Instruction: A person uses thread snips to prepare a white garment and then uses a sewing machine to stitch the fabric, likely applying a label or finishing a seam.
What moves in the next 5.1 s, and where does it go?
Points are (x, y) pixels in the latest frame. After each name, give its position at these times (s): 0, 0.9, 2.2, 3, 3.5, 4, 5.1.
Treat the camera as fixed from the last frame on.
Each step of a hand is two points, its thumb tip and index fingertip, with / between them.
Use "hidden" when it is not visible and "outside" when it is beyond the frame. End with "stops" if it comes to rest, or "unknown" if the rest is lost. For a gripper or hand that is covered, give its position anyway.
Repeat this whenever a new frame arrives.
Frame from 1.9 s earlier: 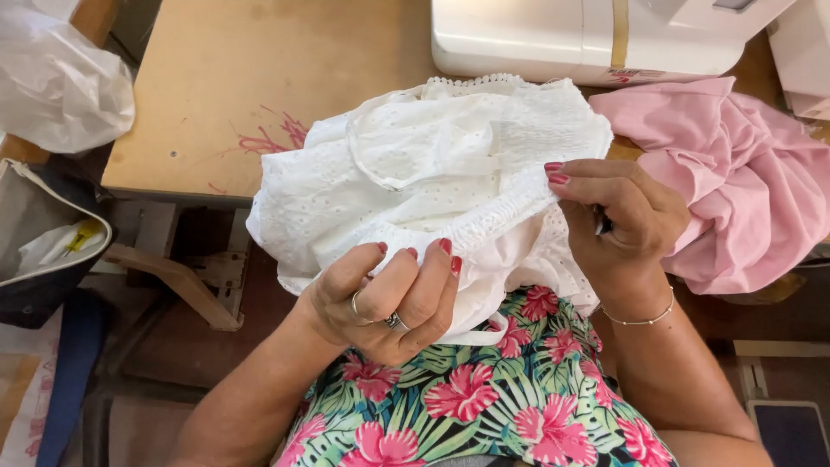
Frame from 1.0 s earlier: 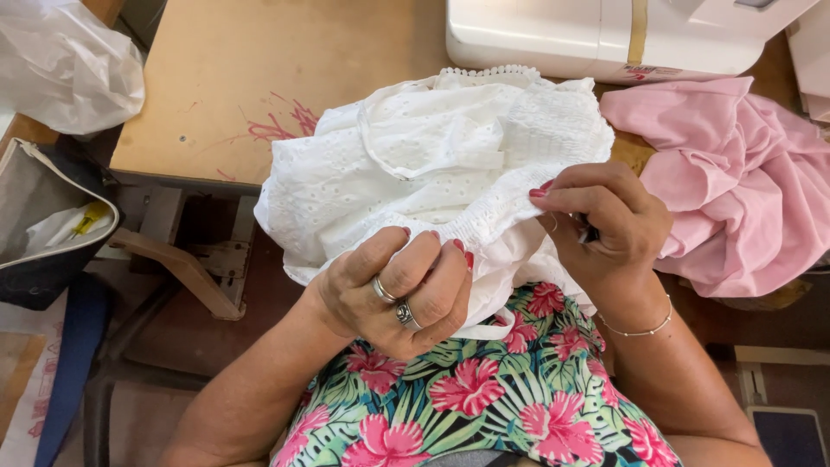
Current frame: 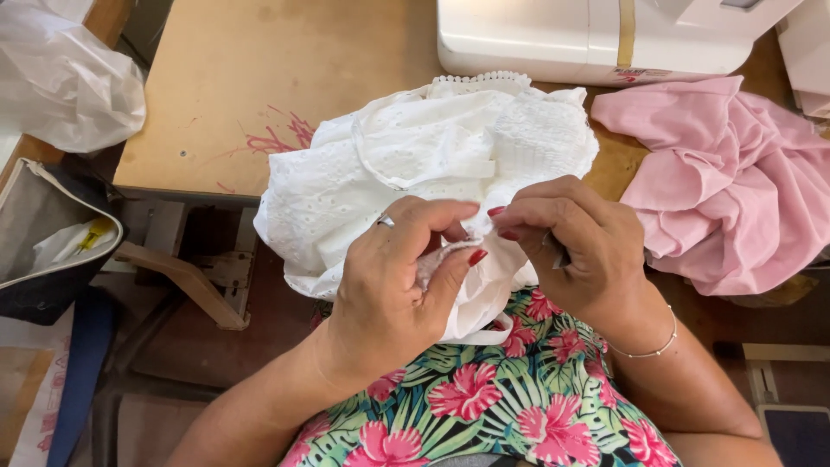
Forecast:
dark metal thread snips: (556, 250) (574, 225) (543, 261) (536, 250) (530, 263) (536, 271) (569, 261)
left hand: (469, 246)/(468, 212) (474, 226)/(478, 220) (475, 244)/(484, 235) (438, 227)/(446, 226) (468, 236)/(474, 238) (503, 290)/(470, 274) (497, 245)/(505, 260)
right hand: (521, 211)/(504, 219) (508, 205)/(520, 194) (494, 249)/(497, 247) (509, 244)/(493, 248) (478, 262)/(496, 253) (498, 272)/(505, 291) (522, 259)/(524, 267)

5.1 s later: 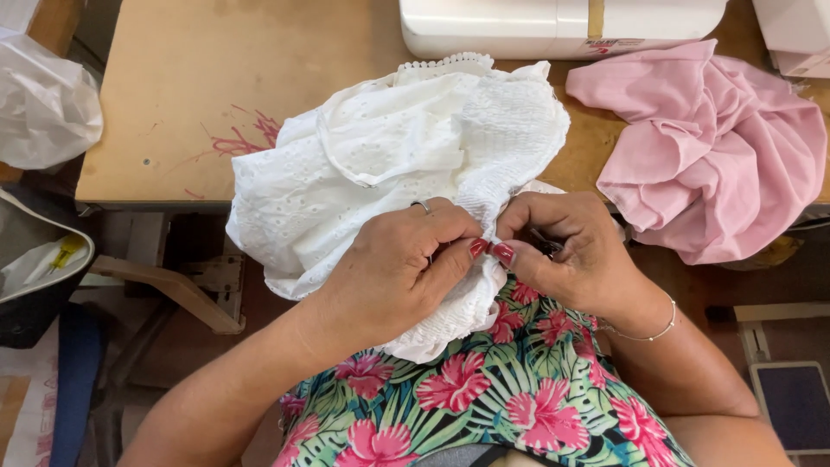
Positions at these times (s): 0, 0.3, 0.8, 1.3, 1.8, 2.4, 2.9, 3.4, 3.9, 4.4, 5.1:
dark metal thread snips: (547, 245) (547, 241) (570, 229) (564, 210) (561, 231) (543, 217) (543, 219) (580, 215) (543, 231) (543, 237) (561, 250)
left hand: (473, 234)/(482, 249) (454, 217)/(450, 238) (470, 232)/(478, 234) (472, 246)/(470, 224) (466, 265)/(467, 250) (441, 308)/(462, 276) (443, 301)/(459, 277) (442, 281)/(450, 275) (437, 276)/(457, 265) (443, 277)/(459, 260) (436, 274)/(450, 264)
right hand: (500, 246)/(503, 254) (518, 243)/(517, 247) (512, 221)/(509, 192) (510, 206)/(507, 209) (497, 217)/(503, 214) (491, 233)/(472, 223) (481, 238)/(475, 227) (517, 214)/(509, 204) (500, 219)/(493, 229) (480, 227)/(480, 230) (480, 243)/(502, 238)

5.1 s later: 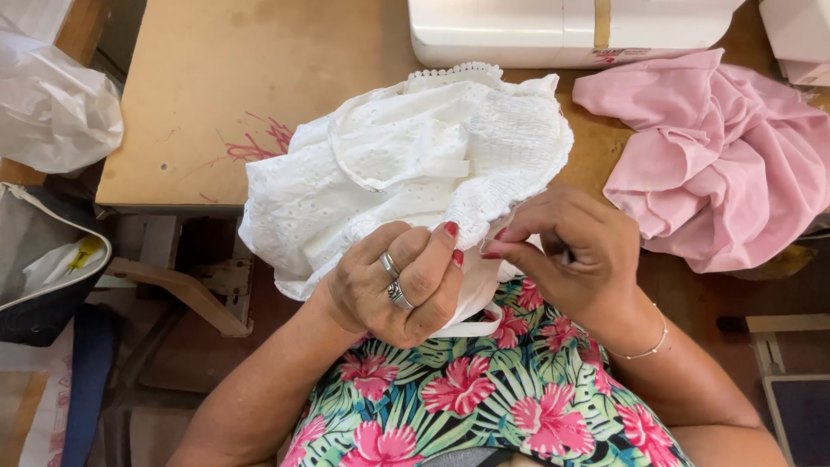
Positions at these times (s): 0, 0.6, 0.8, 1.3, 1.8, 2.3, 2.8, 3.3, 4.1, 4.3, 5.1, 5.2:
dark metal thread snips: (564, 254) (551, 278) (652, 173) (583, 186) (557, 233) (519, 275) (547, 253) (489, 312) (514, 250) stops
left hand: (440, 275)/(454, 266) (464, 277)/(478, 268) (421, 233)/(427, 248) (460, 231)/(454, 206) (463, 237)/(458, 218) (462, 237)/(459, 240) (447, 234)/(455, 247) (401, 183)/(392, 186) (446, 239)/(447, 241) (452, 246)/(453, 244) (429, 248)/(423, 253) (440, 246)/(439, 241)
right hand: (484, 246)/(506, 242) (504, 246)/(505, 258) (606, 150)/(630, 156) (527, 168)/(530, 162) (495, 213)/(518, 212) (505, 232)/(490, 242) (508, 258)/(519, 259) (454, 331)/(471, 335) (471, 248)/(474, 246) (471, 252)/(479, 248) (479, 251)/(481, 263) (478, 244)/(478, 255)

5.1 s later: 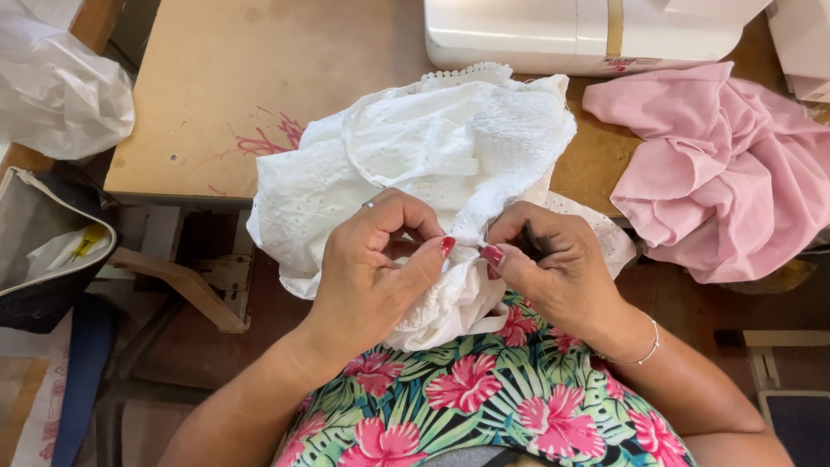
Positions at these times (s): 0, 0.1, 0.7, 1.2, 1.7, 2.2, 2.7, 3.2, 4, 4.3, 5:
dark metal thread snips: (529, 243) (525, 247) (565, 192) (551, 264) (553, 250) (581, 234) (586, 217) (572, 235) (533, 270) (503, 237) hidden
left hand: (443, 245)/(436, 250) (454, 243)/(453, 237) (450, 253)/(476, 212) (463, 240)/(473, 230) (466, 239)/(472, 231) (470, 237)/(477, 227) (467, 245)/(473, 233) (467, 248)/(477, 235) (481, 258)/(476, 249) (470, 248)/(467, 241) (463, 242)/(462, 223)
right hand: (490, 250)/(493, 262) (490, 243)/(489, 254) (524, 183)/(518, 189) (520, 221)/(497, 218) (530, 212)/(520, 211) (502, 279)/(531, 209) (537, 208)/(553, 210) (508, 230)/(538, 232) (503, 240)/(529, 237) (487, 200)/(510, 205) (492, 185)/(468, 154)

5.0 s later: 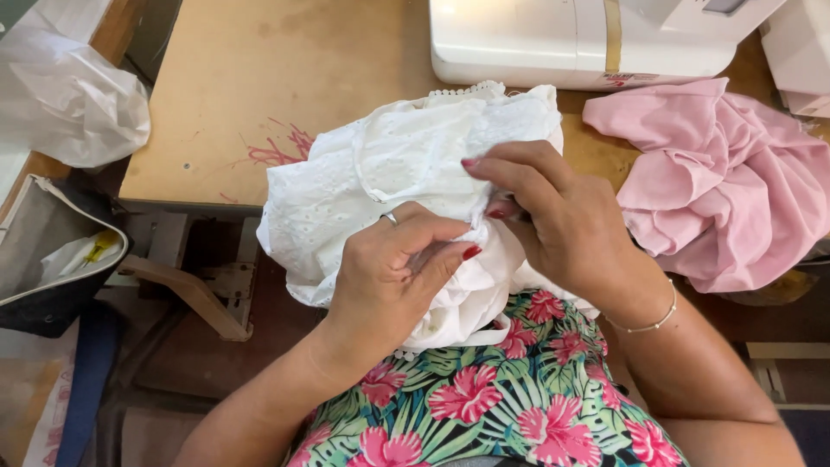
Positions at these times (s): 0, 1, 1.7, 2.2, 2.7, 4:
dark metal thread snips: hidden (509, 267) (512, 236) (529, 234) (561, 243) (542, 226)
left hand: (469, 249)/(469, 231) (430, 232)/(444, 235) (437, 240)/(450, 237) (480, 278)/(449, 231) (451, 246)/(460, 241) (440, 271)/(453, 261)
right hand: (497, 195)/(474, 165) (462, 258)/(453, 247) (467, 250)/(475, 258) (482, 237)/(481, 247) (528, 194)/(521, 213) (504, 231)/(475, 225)

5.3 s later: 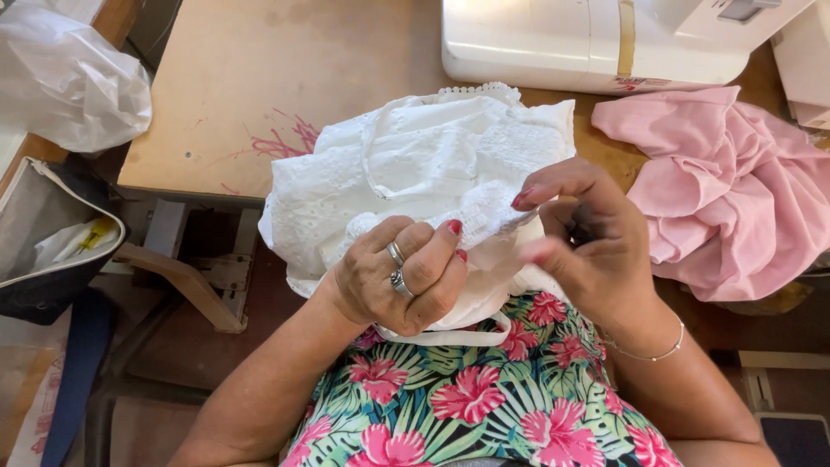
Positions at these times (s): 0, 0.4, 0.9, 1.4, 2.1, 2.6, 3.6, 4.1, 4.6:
dark metal thread snips: (575, 230) (550, 240) (531, 224) (596, 194) (570, 264) (548, 251) (587, 216) (580, 219) (587, 217)
left hand: (453, 258)/(459, 257) (458, 251)/(468, 243) (458, 282)/(465, 274) (473, 232)/(478, 226) (474, 239)/(478, 229) (442, 234)/(449, 232) (489, 245)/(485, 245) (480, 242)/(474, 248) (483, 247)/(495, 248)
right hand: (525, 250)/(536, 200) (500, 229)/(532, 225) (557, 189)/(565, 199) (545, 181)/(542, 181) (516, 252)/(522, 259) (510, 237)/(524, 262) (538, 209)/(528, 211) (530, 216)/(522, 217) (529, 212)/(533, 194)

